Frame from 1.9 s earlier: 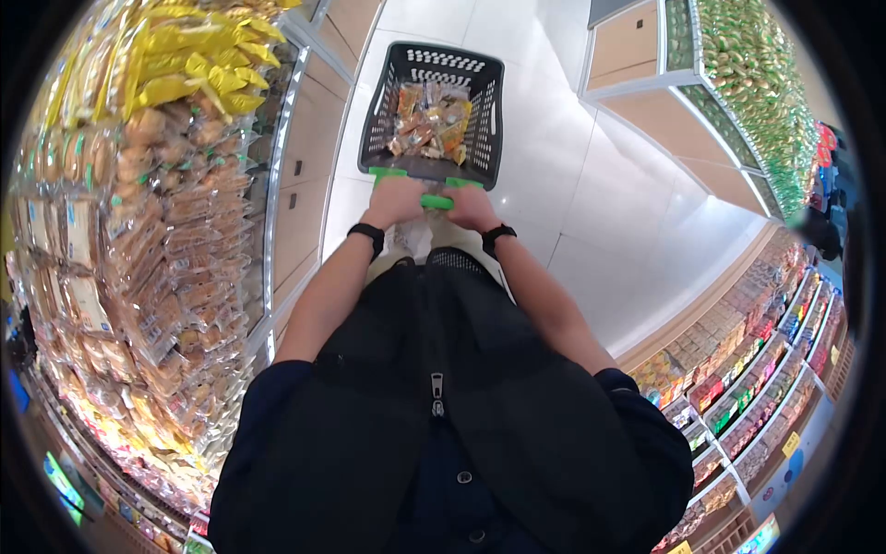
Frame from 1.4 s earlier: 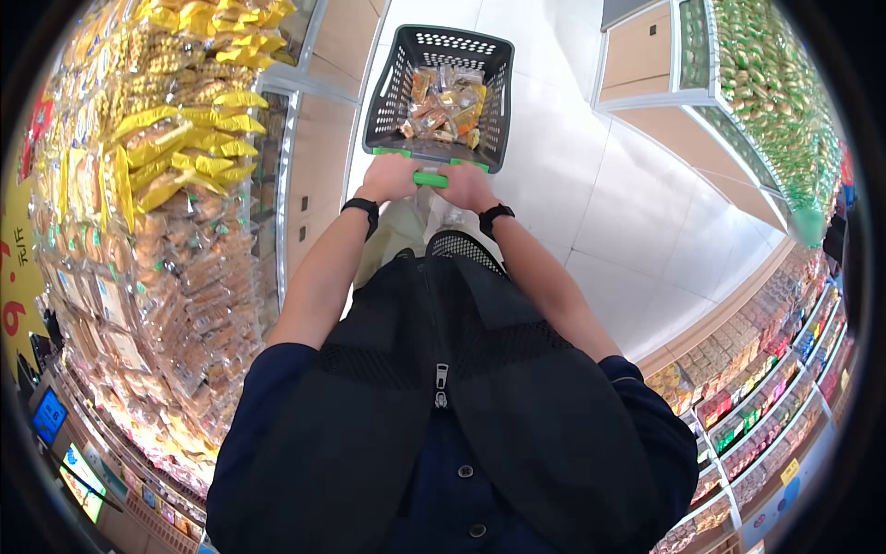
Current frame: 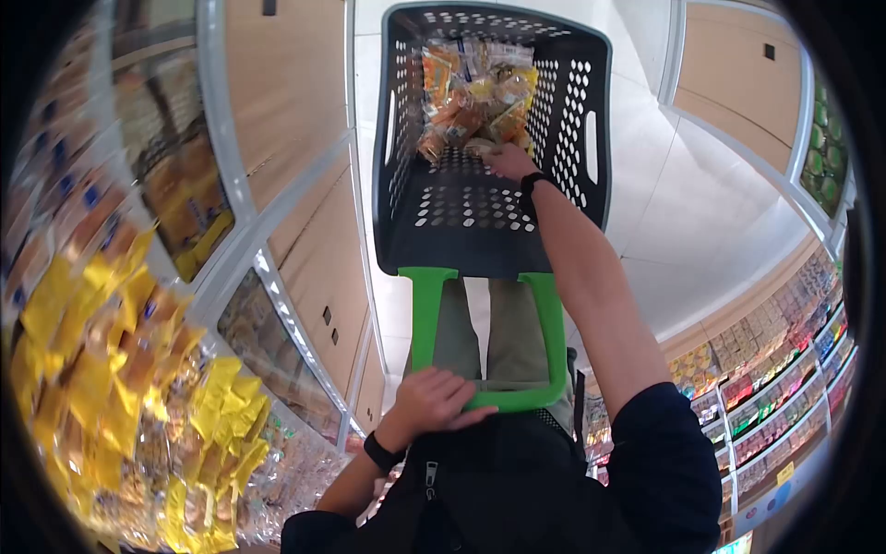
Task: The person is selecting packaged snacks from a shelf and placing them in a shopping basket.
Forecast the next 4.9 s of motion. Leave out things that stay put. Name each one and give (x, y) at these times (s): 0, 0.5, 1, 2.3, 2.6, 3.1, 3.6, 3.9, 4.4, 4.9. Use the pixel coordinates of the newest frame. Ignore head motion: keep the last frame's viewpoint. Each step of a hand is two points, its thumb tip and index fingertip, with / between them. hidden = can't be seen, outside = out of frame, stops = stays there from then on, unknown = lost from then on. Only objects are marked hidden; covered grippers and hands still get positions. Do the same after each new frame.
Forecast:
black shopping basket with green handle: (487, 150) (478, 124) (478, 121) (504, 131) (529, 184) (619, 385) (619, 385) (619, 385) (619, 385) (566, 313)
clear packet of brown bread: (485, 145) (477, 135) (477, 134) (480, 130) (508, 140) outside outside (519, 513) (555, 446) (592, 264)
orange and green snack packet: (439, 72) (439, 72) (439, 72) (439, 72) (439, 72) hidden hidden hidden hidden (467, 77)
left hand: (488, 403)/(463, 391) (469, 373)/(466, 366) (455, 369)/(469, 359) (480, 388)/(468, 389) (489, 419)/(475, 417) (510, 523)/(511, 490) outside (514, 543)/(483, 520) (520, 496)/(496, 458) (500, 435)/(463, 423)
right hand: (481, 154)/(489, 160) (473, 151)/(473, 145) (483, 155)/(478, 147) (492, 140)/(482, 128) (554, 132)/(530, 120) (699, 537)/(694, 542) outside (559, 499)/(562, 481) (591, 410)/(599, 404) (618, 257)/(612, 262)

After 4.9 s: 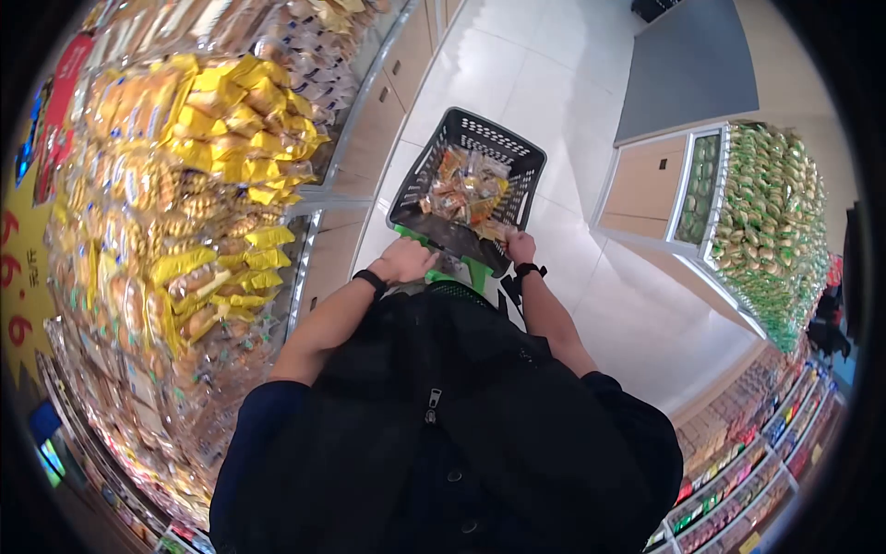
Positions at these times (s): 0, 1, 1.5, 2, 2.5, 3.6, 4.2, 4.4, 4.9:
black shopping basket with green handle: (467, 187) (466, 106) (464, 112) (468, 100) (493, 92) (496, 151) (444, 223) (437, 237) (443, 249)
clear packet of brown bread: (493, 233) (456, 170) hidden hidden hidden hidden hidden hidden hidden
orange and green snack packet: (450, 165) (449, 129) (448, 125) (452, 120) (487, 66) (340, 130) (220, 396) (231, 407) (233, 453)
left hand: (436, 254)/(416, 262) (432, 207)/(433, 198) (421, 201)/(435, 194) (428, 201)/(441, 188) (457, 180)/(456, 168) (293, 129)/(314, 121) (202, 365)/(211, 351) (214, 380)/(221, 368) (209, 428)/(213, 411)
right hand: (506, 225)/(505, 236) (463, 171)/(464, 176) (437, 141)/(443, 137) (447, 133)/(449, 132) (493, 83)/(512, 68) (456, 225)/(465, 214) (432, 257)/(445, 248) (436, 260)/(448, 254) (428, 267)/(443, 260)

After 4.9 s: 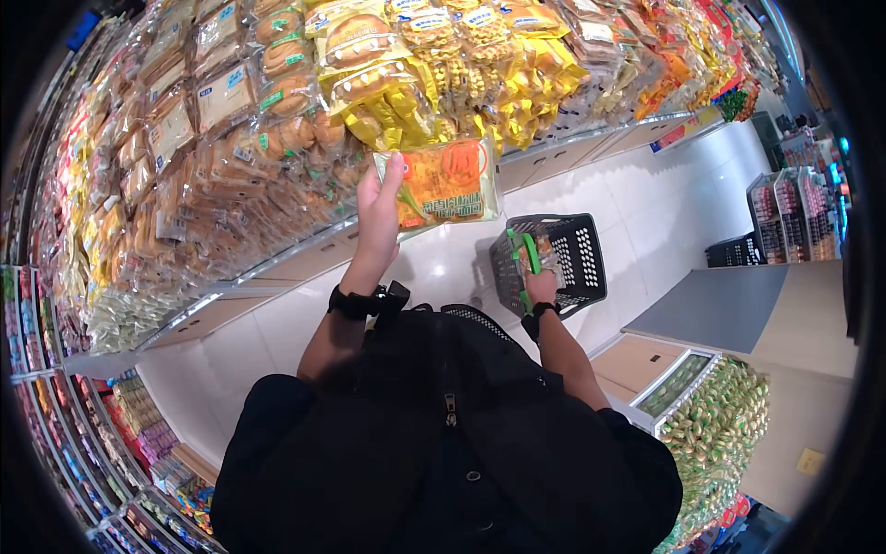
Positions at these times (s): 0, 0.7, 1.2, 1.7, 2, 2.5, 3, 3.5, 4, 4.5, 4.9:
black shopping basket with green handle: (551, 263) (600, 262) (604, 267) (591, 271) (561, 280) (509, 304) (528, 294) (554, 282) (570, 282) (605, 257) (633, 211)
orange and green snack packet: (442, 183) (573, 197) (574, 217) (541, 228) (428, 252) (301, 307) (360, 283) (427, 248) (448, 243) (548, 169) (601, 105)
left hand: (394, 151)/(411, 150) (546, 156)/(560, 161) (555, 183)/(563, 185) (515, 198)/(531, 197) (354, 250)/(385, 244) (225, 316)/(252, 308) (281, 281)/(312, 279) (380, 240)/(404, 233) (407, 262)/(430, 249) (569, 137)/(572, 140) (625, 62)/(626, 73)
right hand: (527, 268)/(535, 274) (569, 261)/(576, 267) (566, 266)/(574, 268) (558, 271)/(564, 272) (536, 285)/(547, 291) (487, 310)/(496, 312) (489, 306)/(501, 308) (499, 304)/(507, 306) (516, 296)/(525, 300) (560, 272)/(563, 271) (604, 238)/(606, 238)

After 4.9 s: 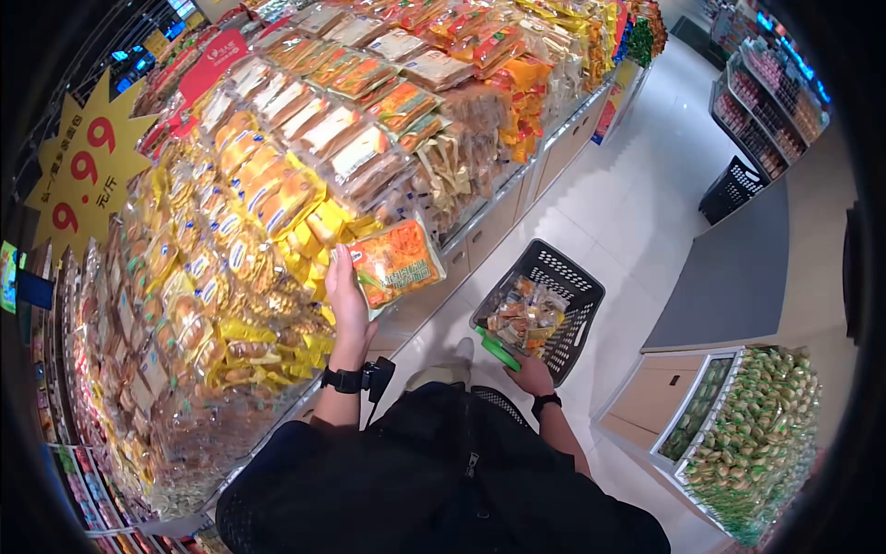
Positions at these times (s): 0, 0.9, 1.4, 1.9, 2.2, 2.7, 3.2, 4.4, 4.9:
black shopping basket with green handle: (539, 309) (595, 233) (604, 223) (606, 222) (599, 228) (564, 265) (526, 299) (488, 395) (447, 424)
orange and green snack packet: (395, 262) (392, 94) (406, 92) (408, 95) stops
left hand: (337, 243)/(361, 240) (384, 51)/(392, 67) (458, 82)/(437, 62) (443, 82)/(434, 74) (543, 173)/(534, 171) (457, 305)/(451, 305) (480, 354)/(482, 343) (455, 436)/(460, 424) (412, 460)/(415, 451)
right hand: (504, 365)/(513, 357) (575, 281)/(580, 279) (583, 269)/(588, 267) (586, 267)/(591, 265) (579, 273)/(585, 269) (549, 304)/(556, 298) (508, 338)/(517, 332) (457, 437)/(461, 425) (423, 462)/(432, 452)

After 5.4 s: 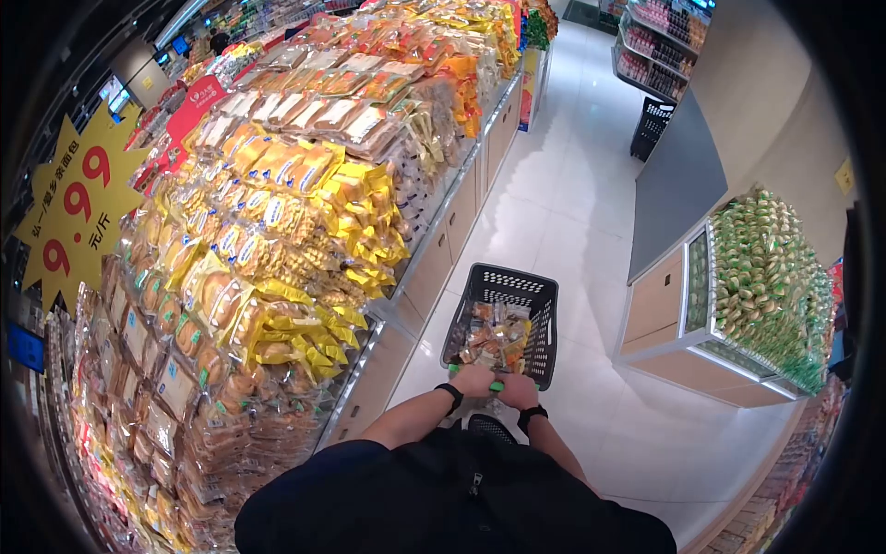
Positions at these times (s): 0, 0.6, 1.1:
black shopping basket with green handle: (503, 325) (538, 246) (528, 188)
left hand: (489, 388)/(486, 380) (513, 302)/(509, 299) (519, 231)/(521, 232)
right hand: (497, 386)/(496, 377) (525, 301)/(523, 296) (525, 236)/(527, 233)

